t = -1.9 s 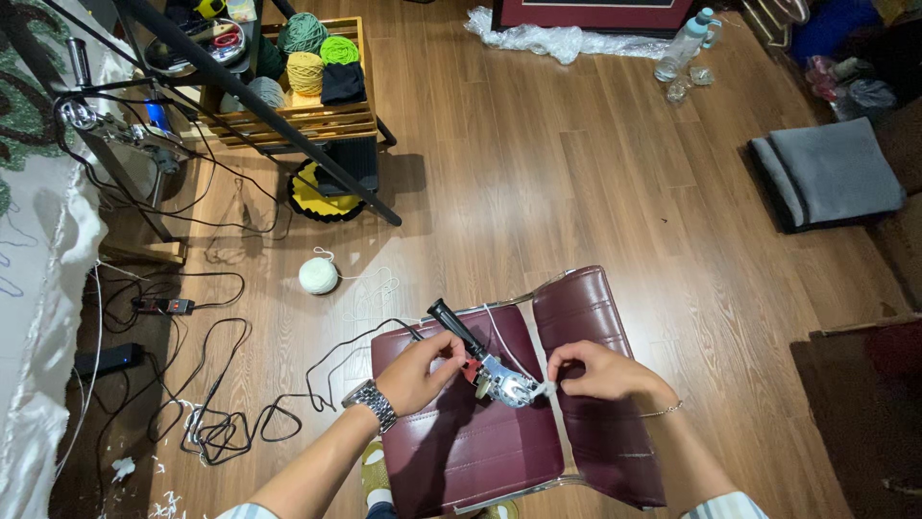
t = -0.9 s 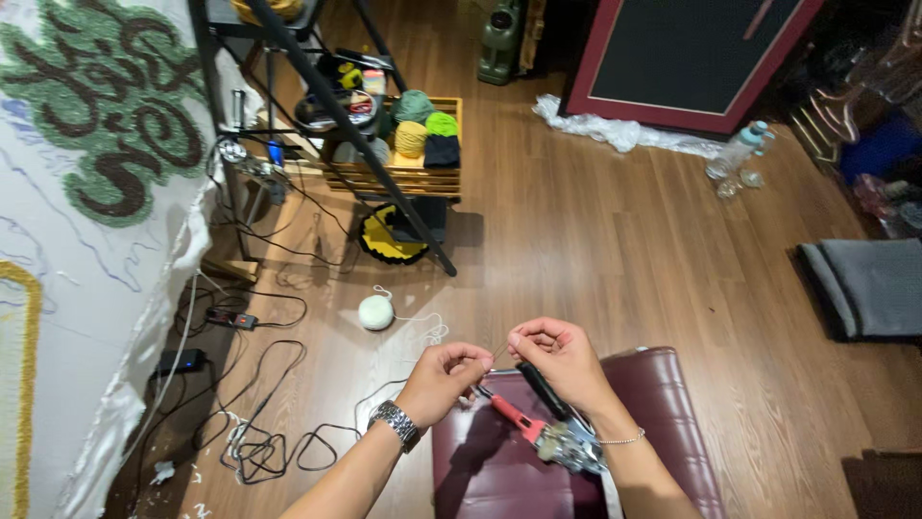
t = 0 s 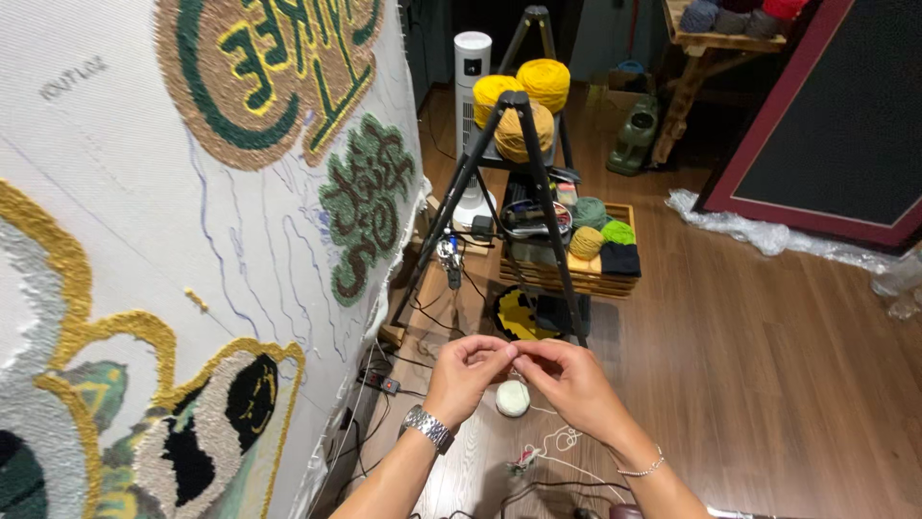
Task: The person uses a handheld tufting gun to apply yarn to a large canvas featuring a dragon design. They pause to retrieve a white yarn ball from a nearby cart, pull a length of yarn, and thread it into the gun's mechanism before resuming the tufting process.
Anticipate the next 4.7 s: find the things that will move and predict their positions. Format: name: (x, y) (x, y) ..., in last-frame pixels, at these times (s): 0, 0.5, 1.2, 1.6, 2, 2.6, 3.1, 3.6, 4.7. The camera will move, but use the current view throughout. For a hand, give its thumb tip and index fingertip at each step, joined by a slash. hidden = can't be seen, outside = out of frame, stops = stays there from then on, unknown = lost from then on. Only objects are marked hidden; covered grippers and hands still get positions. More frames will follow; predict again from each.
wire yarn threader with red and white tassel: (523, 460) (526, 406) (467, 324) (437, 310) (427, 305) hidden hidden hidden (312, 289)
left hand: (508, 352)/(511, 352) (451, 304)/(459, 306) (367, 240)/(378, 246) (327, 228)/(338, 235) (307, 226)/(320, 232) (274, 227)/(283, 235) (259, 237)/(265, 236) (262, 275)/(268, 275) (268, 327)/(278, 328)
right hand: (521, 362)/(514, 350) (470, 317)/(464, 313) (388, 243)/(387, 239) (355, 238)/(357, 245) (338, 232)/(338, 240) (281, 223)/(274, 211) (260, 209)/(259, 211) (250, 194)/(250, 195) (243, 210)/(247, 208)

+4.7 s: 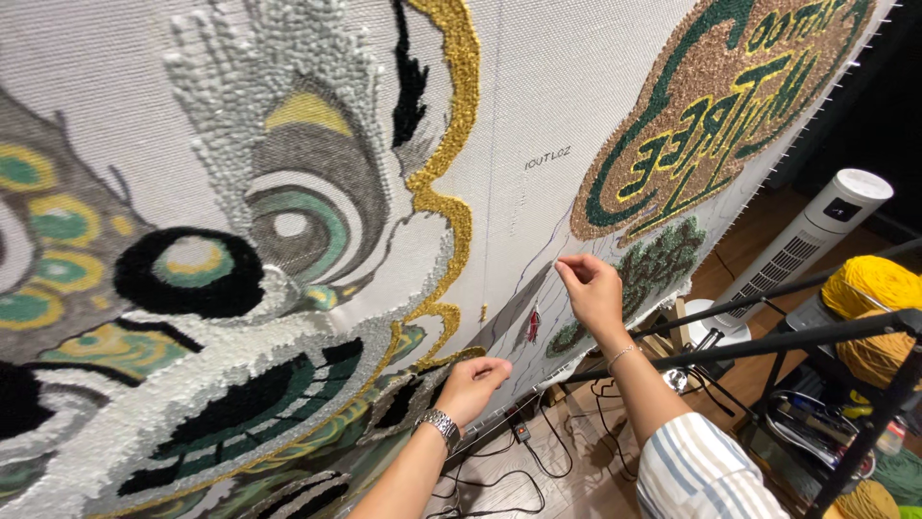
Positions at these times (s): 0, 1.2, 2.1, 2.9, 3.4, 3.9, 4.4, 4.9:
wire yarn threader with red and white tassel: (533, 323) (513, 297) stops
left hand: (507, 369)/(509, 368) outside outside outside outside outside outside (355, 459)/(348, 444)
right hand: (560, 263)/(562, 259) outside outside outside outside outside outside outside

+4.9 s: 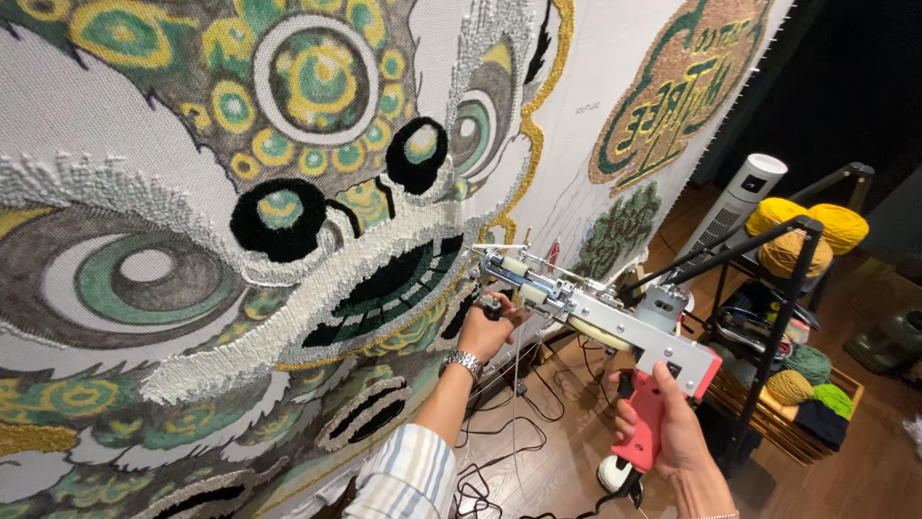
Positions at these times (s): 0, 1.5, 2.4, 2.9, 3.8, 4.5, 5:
tufting gun with red handle: (612, 320) (583, 293) (570, 284) (539, 279) (535, 272) (532, 273) (525, 276)
left hand: (528, 313)/(513, 312) (507, 303)/(508, 300) (493, 288)/(491, 287) (471, 276)/(459, 287) (453, 266)/(443, 285) stops
right hand: (661, 364)/(614, 381) (631, 331)/(598, 349) (607, 314)/(577, 333) (555, 316)/(551, 319) (540, 316)/(538, 326) (546, 313)/(536, 320) (531, 320)/(535, 326)

